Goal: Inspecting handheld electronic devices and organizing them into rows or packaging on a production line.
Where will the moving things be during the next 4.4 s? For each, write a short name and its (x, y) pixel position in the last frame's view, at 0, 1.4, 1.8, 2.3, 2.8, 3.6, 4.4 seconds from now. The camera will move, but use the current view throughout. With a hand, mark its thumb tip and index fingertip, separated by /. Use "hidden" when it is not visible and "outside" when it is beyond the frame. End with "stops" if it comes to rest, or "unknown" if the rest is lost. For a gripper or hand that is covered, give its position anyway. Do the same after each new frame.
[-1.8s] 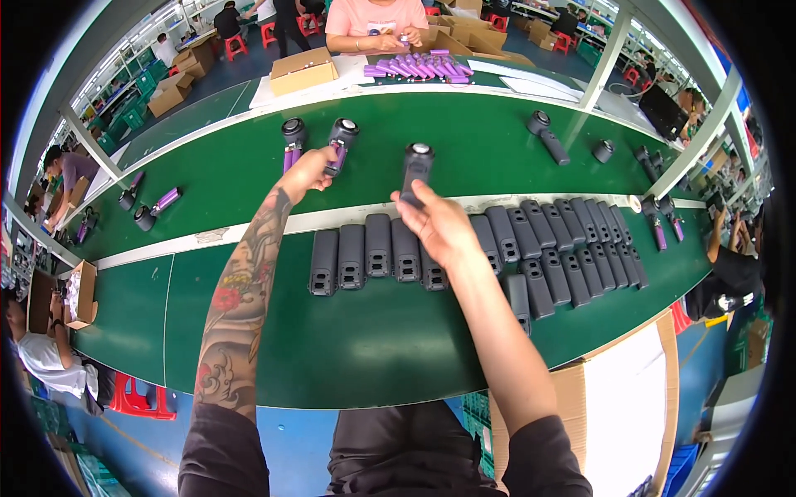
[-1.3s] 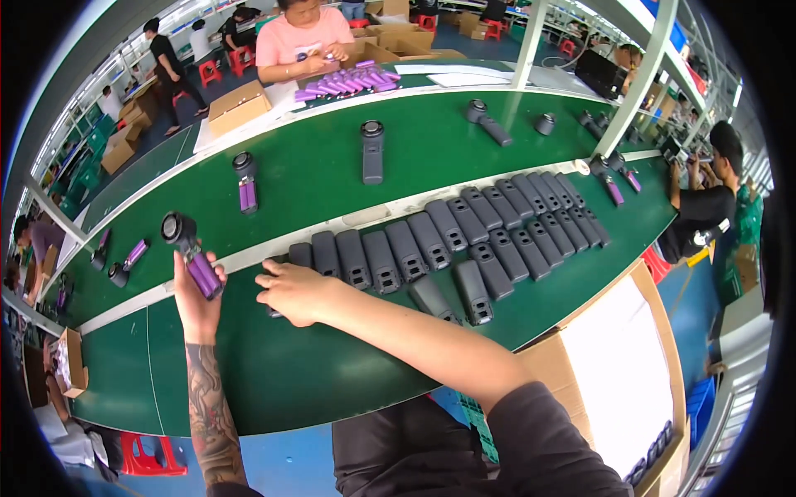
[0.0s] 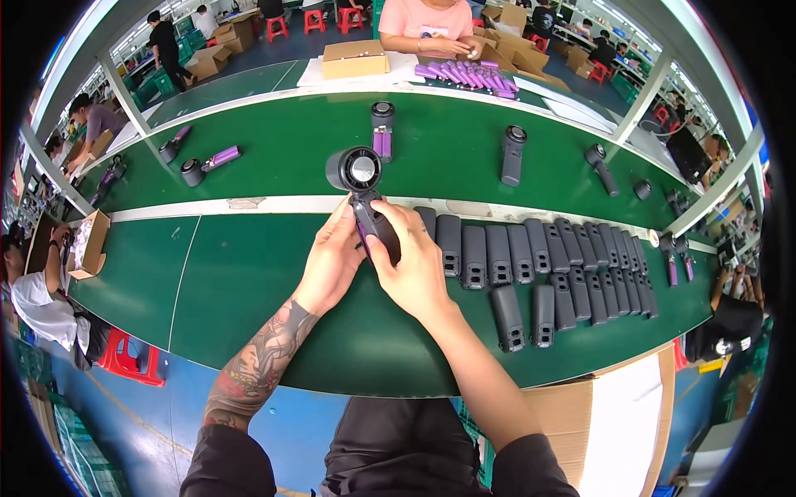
dark grey handheld fan: (366, 201) (477, 179) (494, 139) stops
dark grey handheld fan: (382, 130) (382, 130) (425, 127) (302, 168) (318, 193) (335, 192) (340, 191)
dark grey plastic handle cover: (406, 234) (406, 234) (395, 235) (352, 214) (366, 220) (355, 216) (358, 213)
left hand: (348, 208)/(368, 193) (397, 147)/(373, 141) (410, 158)/(398, 158) (304, 173)/(314, 169) (329, 190)/(349, 184) (360, 216)/(365, 192) (366, 221)/(360, 191)
right hand: (375, 241)/(380, 203) (472, 190)/(454, 190) (419, 230)/(401, 211) (359, 236)/(355, 210) (365, 231)/(373, 202) (361, 237)/(370, 195) (364, 238)/(366, 195)

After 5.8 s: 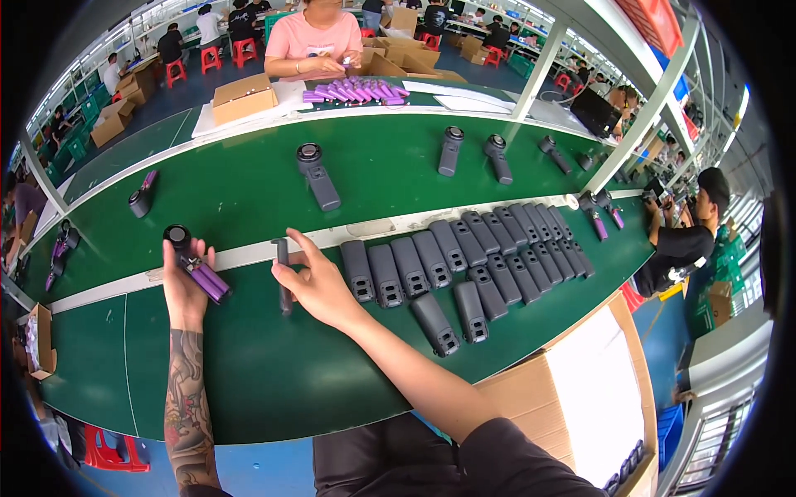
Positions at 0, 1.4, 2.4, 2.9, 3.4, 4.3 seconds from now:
dark grey handheld fan: (195, 262) (230, 263) (257, 256) (254, 262) (260, 255) (343, 173)
dark grey handheld fan: (142, 194) (142, 194) (142, 194) (142, 194) (142, 194) (198, 171)
dark grey plastic handle cover: (284, 275) (265, 276) (279, 272) (279, 272) (278, 273) hidden
left hand: (175, 244)/(187, 237) (256, 276)/(250, 236) (273, 276)/(265, 239) (291, 282)/(286, 258) (259, 260)/(268, 257) (206, 183)/(181, 180)
right hand: (281, 274)/(287, 245) (276, 297)/(273, 253) (281, 289)/(287, 238) (288, 290)/(271, 247) (281, 284)/(273, 250) (312, 273)/(314, 241)

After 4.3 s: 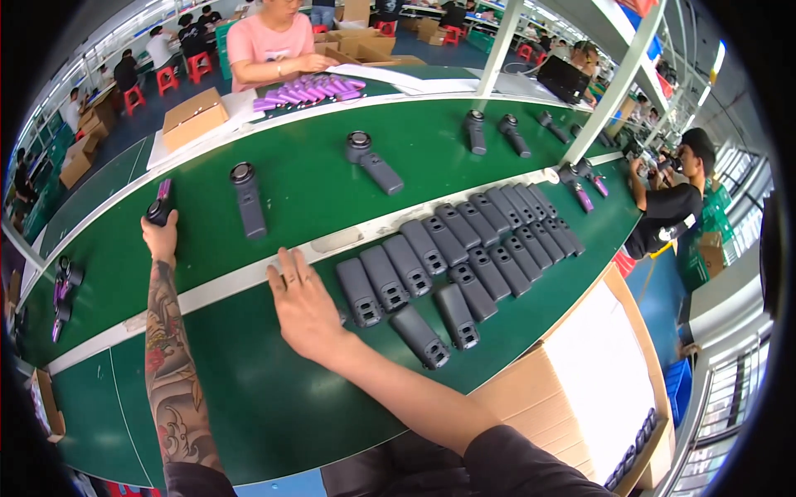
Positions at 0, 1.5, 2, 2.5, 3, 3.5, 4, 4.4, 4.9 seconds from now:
dark grey handheld fan: (160, 203) (201, 312) (195, 312) (172, 334) (198, 319) (201, 315) (227, 292) (217, 292) (308, 195)
dark grey plastic handle cover: hidden (256, 269) (244, 291) (236, 320) (249, 305) (248, 301) hidden hidden hidden
dark grey plastic handle cover: (358, 292) (358, 292) (358, 292) (358, 292) (358, 292) (358, 292) (358, 292) (358, 292) (322, 296)
left hand: (172, 212)/(147, 213) (178, 291)/(183, 275) (198, 296)/(195, 265) (217, 311)/(197, 263) (239, 312)/(221, 266) (264, 308)/(253, 291) (234, 293)/(245, 276) stops
right hand: (286, 295)/(282, 261) (263, 276)/(250, 266) (257, 305)/(244, 279) (253, 330)/(231, 302) (259, 326)/(245, 286) (269, 318)/(239, 278) (274, 288)/(255, 273) (270, 280)/(250, 280) (322, 257)/(310, 234)

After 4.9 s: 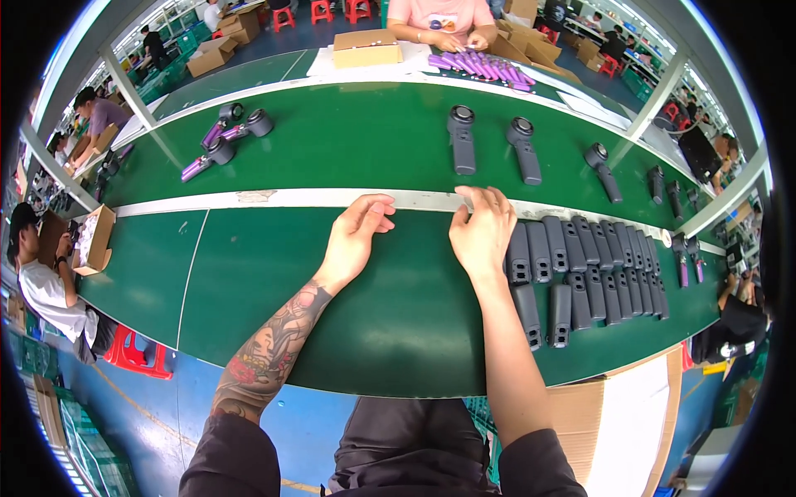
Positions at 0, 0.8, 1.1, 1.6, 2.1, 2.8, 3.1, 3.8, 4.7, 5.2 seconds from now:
dark grey handheld fan: (209, 158) (217, 157) (222, 155) (274, 161) (363, 192) (372, 194) (391, 201) (387, 195) (422, 190) (445, 184)
dark grey plastic handle cover: (463, 244) (410, 227) (404, 242) (427, 202) (417, 202) (392, 220) (401, 220) (399, 214) (424, 209) hidden
left hand: (378, 208)/(391, 202) (243, 158)/(213, 153) (251, 143)/(223, 153) (295, 169)/(276, 163) (315, 158)/(349, 160) (367, 188)/(377, 170) (389, 210)/(390, 173) (414, 227)/(405, 200) (415, 244)/(413, 190) (392, 224)/(402, 202)
right hand: (470, 213)/(469, 188) (404, 237)/(411, 203) (407, 224)/(409, 202) (426, 213)/(422, 197) (421, 214)/(420, 191) (391, 235)/(393, 202) (398, 235)/(406, 200) (401, 239)/(399, 194) (410, 213)/(407, 203) (430, 203)/(428, 198)

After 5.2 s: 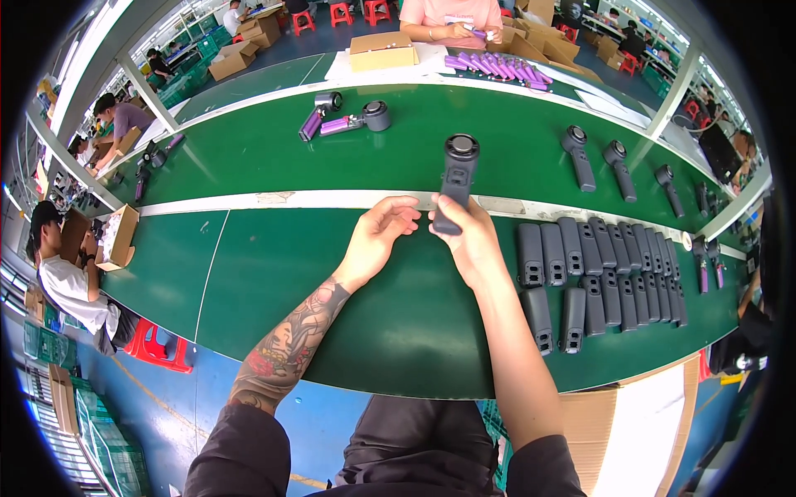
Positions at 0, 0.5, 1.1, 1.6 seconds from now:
dark grey handheld fan: (455, 184) (501, 149) stops
dark grey plastic handle cover: (537, 321) (516, 332) (490, 346) (429, 239)
dark grey plastic handle cover: (572, 319) (572, 319) (535, 333) (471, 230)
left hand: (404, 224)/(414, 203) (404, 223)/(414, 213) (393, 225)/(404, 217) (363, 207)/(371, 194)
right hand: (441, 203)/(440, 198) (481, 213)/(485, 193) (485, 383)/(503, 336) (420, 271)/(436, 231)

